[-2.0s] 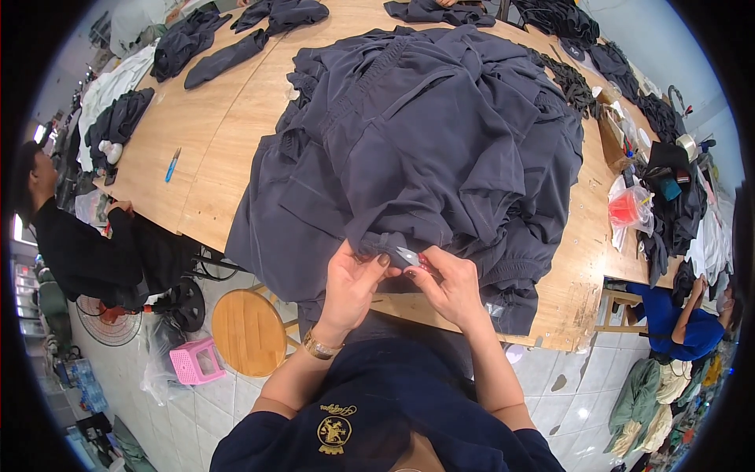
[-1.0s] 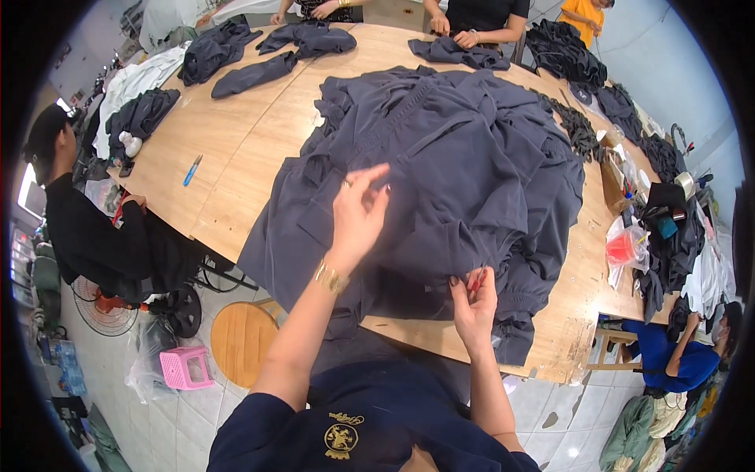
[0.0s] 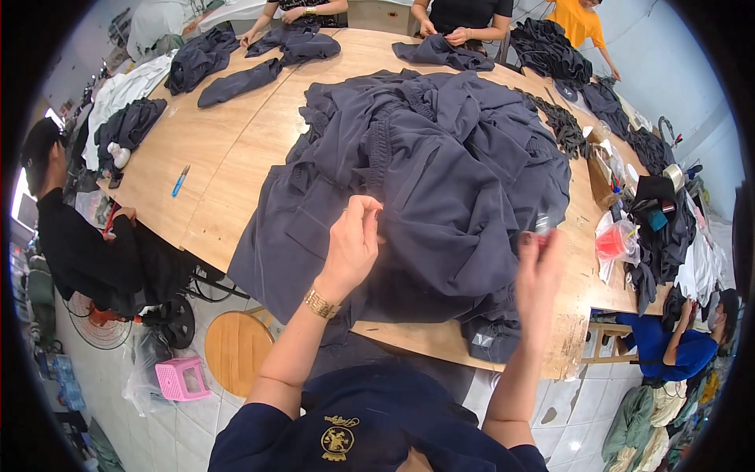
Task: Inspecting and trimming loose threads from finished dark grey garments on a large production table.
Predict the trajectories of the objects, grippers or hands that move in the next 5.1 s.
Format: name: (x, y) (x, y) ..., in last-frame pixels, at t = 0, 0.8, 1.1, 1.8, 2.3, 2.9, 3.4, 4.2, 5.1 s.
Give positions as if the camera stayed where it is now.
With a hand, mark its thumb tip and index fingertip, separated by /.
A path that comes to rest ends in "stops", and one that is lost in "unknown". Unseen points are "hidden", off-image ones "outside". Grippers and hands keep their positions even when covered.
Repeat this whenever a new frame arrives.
red-handled thread snips: (541, 231) (403, 225) (508, 247) (582, 209) (533, 255) (440, 276) (473, 284) (436, 254) (502, 277)
dark grey shorts with logo: (439, 224) (430, 223) (433, 224) (408, 246) (411, 241) (402, 233) (405, 241) (405, 240) (415, 245)
left hand: (374, 214)/(373, 208) (375, 220)/(375, 215) (362, 219)/(354, 210) (272, 157)/(281, 148) (336, 220)/(323, 205) (354, 232)/(330, 216) (334, 227)/(333, 215) (360, 238)/(369, 232) (387, 248)/(397, 257)
right hand: (522, 235)/(535, 244) (403, 237)/(426, 238) (484, 254)/(510, 254) (561, 200)/(573, 210) (513, 253)/(519, 256) (439, 280)/(449, 274) (459, 277)/(472, 278) (394, 264)/(421, 259) (456, 276)/(476, 283)

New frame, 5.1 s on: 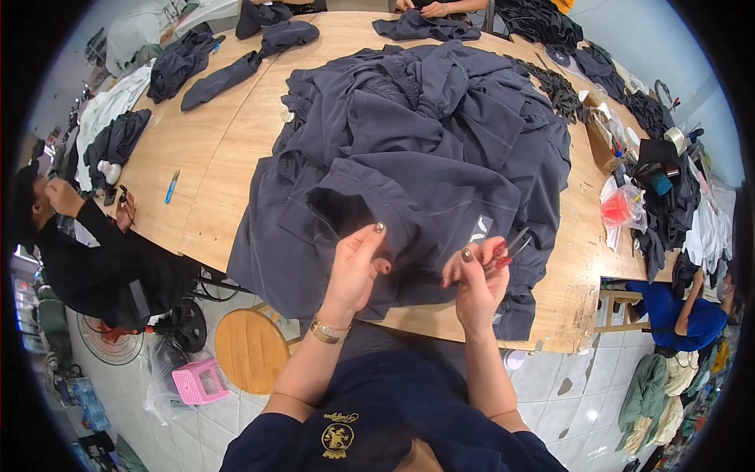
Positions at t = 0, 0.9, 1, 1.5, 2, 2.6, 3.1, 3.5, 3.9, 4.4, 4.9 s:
red-handled thread snips: (507, 253) (496, 270) (494, 268) (469, 270) (474, 263) (484, 259) (439, 266) (436, 264) stops
dark grey shorts with logo: (413, 224) (414, 236) (419, 237) (420, 242) (423, 236) stops
left hand: (383, 230)/(395, 238) (325, 234)/(378, 220) (350, 234)/(397, 225) (397, 255)/(412, 258) (388, 244)/(406, 241) (392, 243)/(409, 237) (388, 243)/(402, 238) (390, 246)/(406, 242) stops
right hand: (459, 255)/(480, 260) (456, 259)/(477, 270) (456, 255)/(476, 267) (431, 276)/(452, 281) (437, 268)/(457, 271) (445, 258)/(462, 264) (428, 274)/(448, 277) stops

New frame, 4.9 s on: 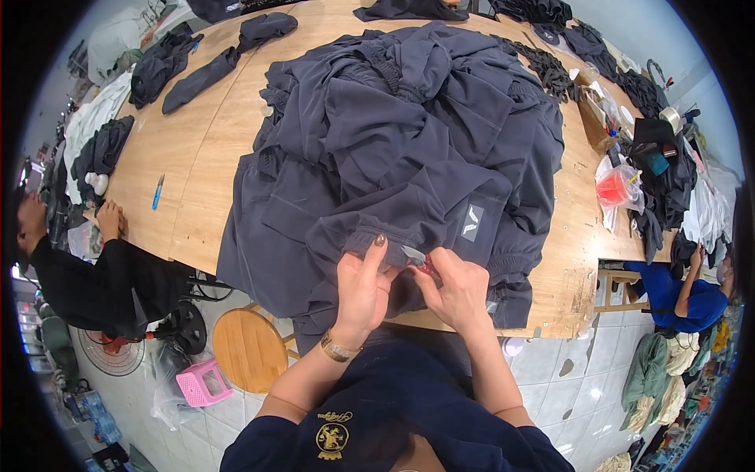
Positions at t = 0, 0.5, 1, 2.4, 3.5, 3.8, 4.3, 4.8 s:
red-handled thread snips: (420, 260) (419, 260) (424, 258) (452, 252) (434, 291) (418, 257) (411, 262) (412, 262)
left hand: (378, 239)/(389, 233) (377, 241)/(389, 234) (376, 240)/(388, 235) (386, 250)/(396, 267) (373, 238)/(386, 229) (368, 238)/(383, 228) (372, 243)/(384, 234) (374, 246)/(385, 240)
right hand: (412, 269)/(435, 269) (411, 270)/(434, 270) (416, 268)/(438, 269) (418, 264)/(435, 260) (405, 292)/(419, 289) (408, 267)/(426, 267) stops

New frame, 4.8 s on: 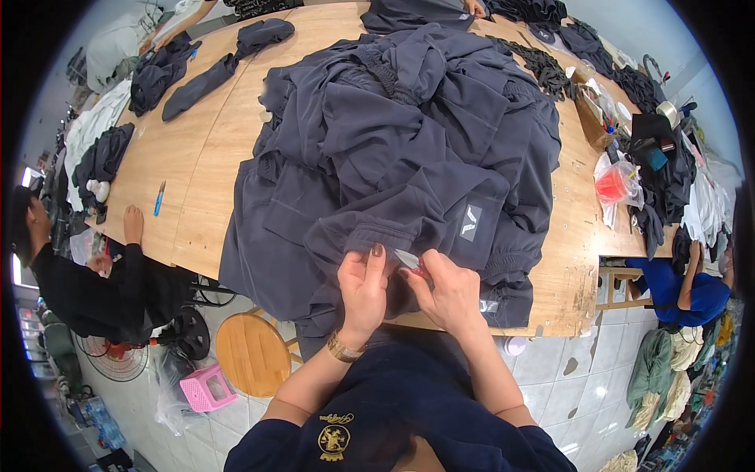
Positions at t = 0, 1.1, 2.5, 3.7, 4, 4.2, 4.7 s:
red-handled thread snips: (412, 263) (410, 265) (450, 291) (415, 267) (422, 263) (439, 270) (429, 276)
left hand: (374, 248)/(384, 242) (374, 248)/(386, 240) (375, 247)/(389, 235) (369, 245)/(386, 237) (369, 245)/(385, 237) (377, 249)/(390, 241) (390, 254)/(401, 244)
right hand: (407, 272)/(428, 273) (407, 275)/(429, 274) (426, 294)/(426, 296) (404, 276)/(427, 276) (406, 274)/(430, 272) (422, 266)/(433, 246) (430, 265)/(430, 248)

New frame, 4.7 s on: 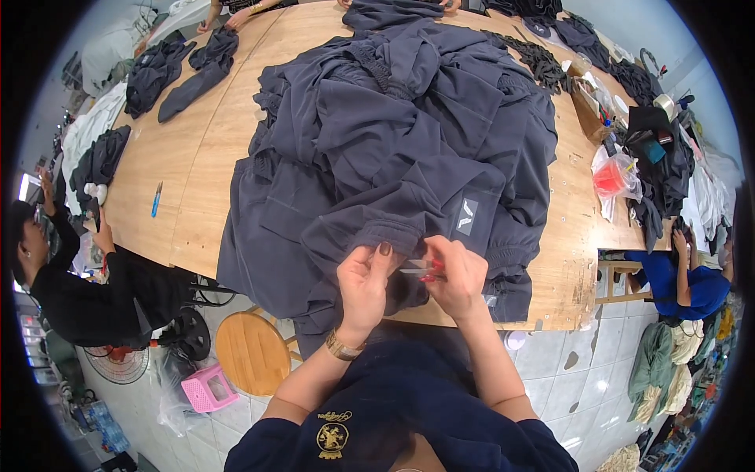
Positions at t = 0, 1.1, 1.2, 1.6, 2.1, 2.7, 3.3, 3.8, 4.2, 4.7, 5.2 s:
red-handled thread snips: (426, 270) (440, 265) (434, 269) (436, 255) (425, 249) (422, 252) (425, 254) (431, 247) (443, 246) (429, 253) (434, 246)
left hand: (386, 249)/(397, 238) (387, 243)/(395, 231) (386, 242)/(395, 230) (376, 236)/(389, 223) (379, 241)/(388, 227) (376, 238)/(386, 227) (377, 240)/(387, 227) (391, 249)/(397, 235) (389, 243)/(393, 229) (380, 236)/(391, 229) (381, 236)/(390, 228)
right hand: (427, 260)/(426, 242) (432, 261)/(438, 240) (430, 259)/(437, 241) (417, 260)/(436, 256) (411, 257)/(435, 258) (409, 263)/(433, 262) (410, 263)/(432, 264) (421, 249)/(426, 232) (426, 250)/(439, 241) (418, 262)/(437, 261) (421, 253)/(441, 255)

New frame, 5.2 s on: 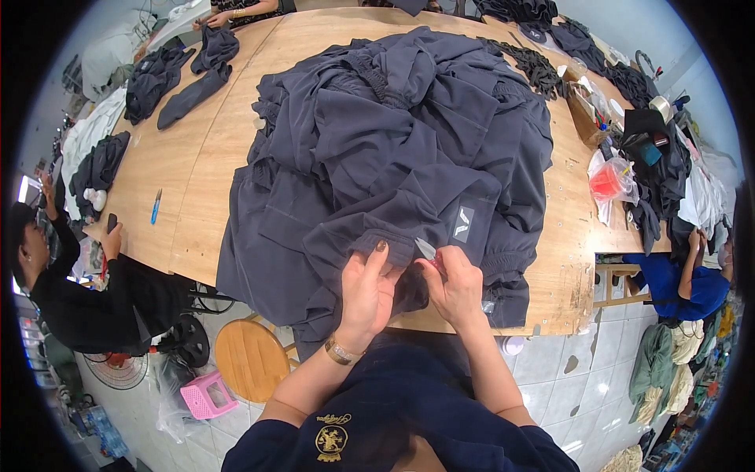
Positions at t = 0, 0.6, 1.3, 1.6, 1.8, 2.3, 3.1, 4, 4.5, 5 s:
red-handled thread snips: (431, 254) (433, 249) (469, 231) (463, 233) (459, 236) (430, 288) (444, 249) (477, 252) (437, 249) (438, 274)
dark grey shorts with logo: (401, 225) (400, 227) (403, 239) (405, 243) (402, 246) (306, 296) (341, 266) (362, 266) (352, 264) (349, 263)
left hand: (378, 245)/(387, 237) (379, 247)/(389, 236) (366, 252)/(365, 242) (366, 250)/(380, 238) (343, 249)/(357, 233) (238, 335)/(215, 292) (306, 242)/(317, 237) (362, 255)/(367, 247) (343, 248)/(363, 239) (357, 252)/(361, 241)
right hand: (417, 262)/(438, 263) (420, 257)/(441, 259) (436, 253)/(455, 245) (433, 246)/(450, 245) (426, 254)/(446, 249) (409, 337)/(422, 302) (421, 266)/(438, 253) (438, 250)/(461, 251) (407, 258)/(417, 252) (406, 272)/(431, 270)

